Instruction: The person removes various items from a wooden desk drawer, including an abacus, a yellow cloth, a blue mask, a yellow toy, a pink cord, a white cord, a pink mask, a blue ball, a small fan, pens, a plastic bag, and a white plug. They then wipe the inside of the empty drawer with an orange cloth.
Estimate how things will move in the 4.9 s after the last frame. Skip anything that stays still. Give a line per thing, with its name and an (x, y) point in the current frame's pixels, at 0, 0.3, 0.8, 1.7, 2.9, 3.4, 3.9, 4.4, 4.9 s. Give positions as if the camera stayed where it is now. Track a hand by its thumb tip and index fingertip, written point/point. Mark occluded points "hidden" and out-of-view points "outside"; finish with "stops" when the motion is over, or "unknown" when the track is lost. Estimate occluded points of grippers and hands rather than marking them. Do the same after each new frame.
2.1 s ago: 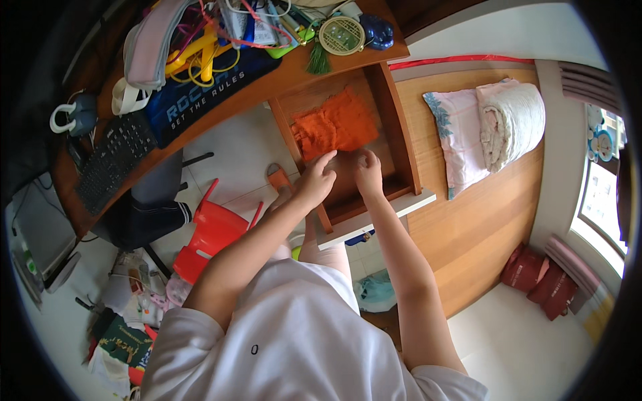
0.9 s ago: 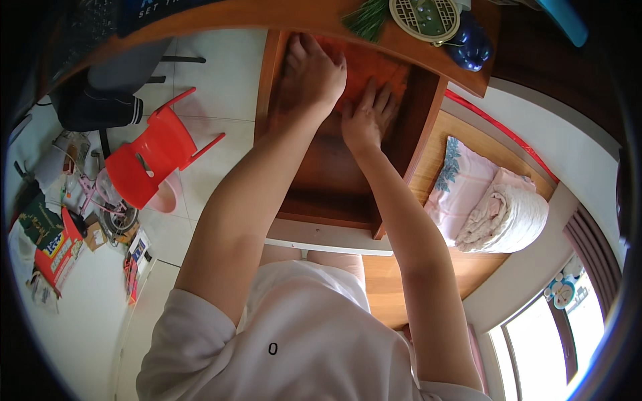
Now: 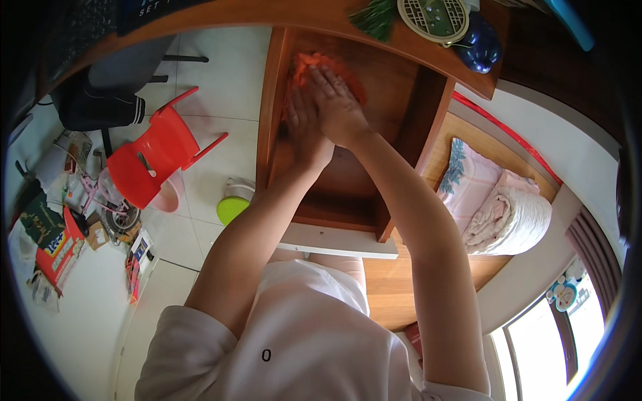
orange cloth: (323, 82) (315, 69) (356, 69) (358, 129) (330, 95) (314, 130) (320, 143) (358, 97) (358, 139)
left hand: (332, 113)/(309, 86) (332, 109)/(303, 89) (362, 87)/(343, 58) (354, 152)/(372, 123) (303, 80)/(307, 51) (296, 148)/(301, 119) (313, 168)/(313, 140) (350, 119)/(342, 87) (341, 158)/(350, 130)
right hand: (320, 104)/(310, 76) (317, 85)/(305, 56) (372, 66)/(405, 49) (350, 163)/(373, 147) (331, 130)/(351, 98) (330, 166)/(322, 135) (327, 178)/(329, 144) (371, 101)/(393, 76) (364, 157)/(377, 128)

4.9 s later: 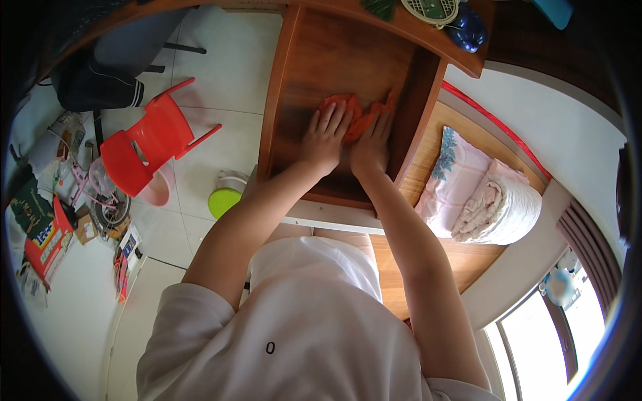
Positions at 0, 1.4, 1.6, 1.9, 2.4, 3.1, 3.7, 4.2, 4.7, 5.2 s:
orange cloth: (356, 118) (308, 168) (299, 156) (301, 163) (341, 167) (317, 157) (334, 173) (299, 183) (323, 186) (369, 186)
left hand: (339, 139)/(349, 112) (276, 154)/(284, 137) (272, 145)/(280, 125) (282, 172)/(275, 166) (327, 179)/(323, 180) (306, 164)/(301, 162) (322, 173)/(319, 175) (280, 180)/(278, 179) (301, 191)/(303, 180) (361, 206)/(358, 186)
right hand: (361, 139)/(374, 112) (317, 173)/(313, 165) (312, 173)/(313, 171) (309, 173)/(312, 170) (336, 183)/(354, 171) (334, 176)/(324, 149) (347, 178)/(347, 176) (315, 193)/(307, 180) (343, 195)/(338, 183) (382, 191)/(379, 175)

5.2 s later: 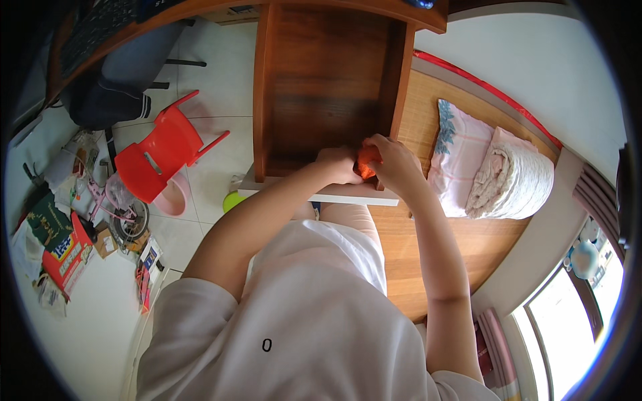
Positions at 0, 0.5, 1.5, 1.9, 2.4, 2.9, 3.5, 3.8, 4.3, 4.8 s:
orange cloth: (367, 161) (366, 165) (304, 170) (276, 96) (304, 101) (322, 83) (322, 83) (322, 83) hidden hidden
left hand: (361, 182)/(357, 164) (356, 183)/(358, 164) (274, 172)/(280, 161) (253, 109)/(256, 96) (281, 123)/(286, 105) (338, 115)/(332, 77) (434, 306)/(453, 244) unknown
right hand: (376, 160)/(371, 145) (378, 166)/(372, 150) (322, 174)/(319, 160) (296, 109)/(300, 95) (335, 113)/(333, 93) (440, 123)/(413, 101) (436, 347)/(446, 304) unknown

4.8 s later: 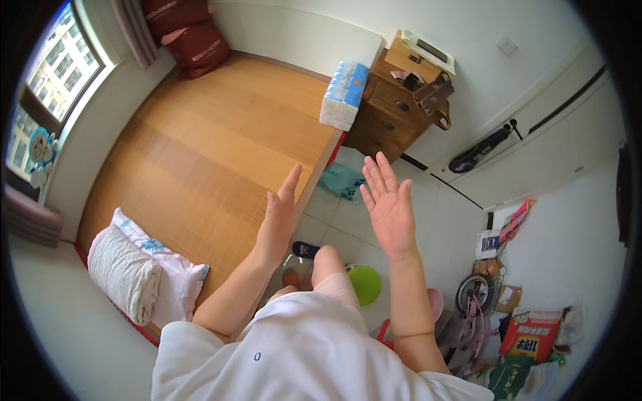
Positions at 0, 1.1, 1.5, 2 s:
small black case: (412, 81) (412, 81) (409, 85) (444, 46)
left hand: (261, 196)/(291, 172) (414, 92)/(407, 81) (409, 96)/(400, 82) (440, 55)/(436, 41)

